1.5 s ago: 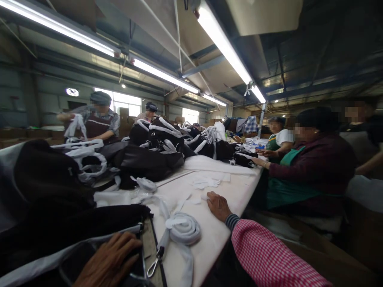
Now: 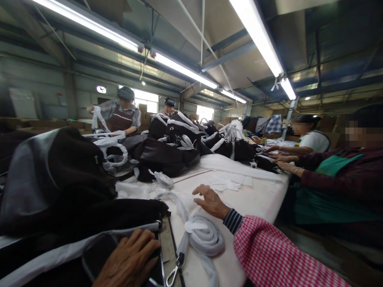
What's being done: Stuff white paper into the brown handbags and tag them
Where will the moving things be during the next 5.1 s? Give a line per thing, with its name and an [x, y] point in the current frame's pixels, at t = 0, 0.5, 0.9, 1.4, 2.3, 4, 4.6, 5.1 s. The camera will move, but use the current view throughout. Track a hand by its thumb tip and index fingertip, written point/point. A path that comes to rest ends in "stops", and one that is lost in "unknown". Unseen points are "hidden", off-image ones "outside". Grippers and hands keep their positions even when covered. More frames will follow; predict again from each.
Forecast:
coiled white-wrapped strap with metal clasp: [205, 236] [205, 236] [200, 235] [208, 220] [203, 227] [195, 231] stops
coiled white-wrapped strap with tie: [163, 179] [163, 179] [163, 179] [163, 179] [163, 179] [176, 169] [153, 213] [98, 238]
left hand: [158, 256]/[163, 250] [158, 255]/[162, 252] [156, 256]/[161, 253] [156, 259]/[162, 253] [167, 271]/[167, 265] unknown
right hand: [197, 200]/[194, 196] [202, 212]/[199, 209] [197, 251]/[193, 227] [206, 218]/[203, 218] [207, 235]/[195, 228] [179, 161]/[176, 161] [154, 190]/[150, 192] [109, 210]/[111, 201]

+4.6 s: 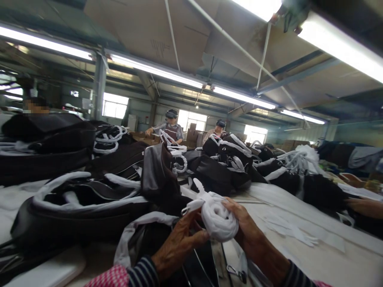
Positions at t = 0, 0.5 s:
coiled white-wrapped strap with tie: [218, 218] [184, 219]
left hand: [212, 234]/[214, 216] [179, 230]/[185, 216]
right hand: [221, 199]/[216, 200] [194, 202]/[190, 197]

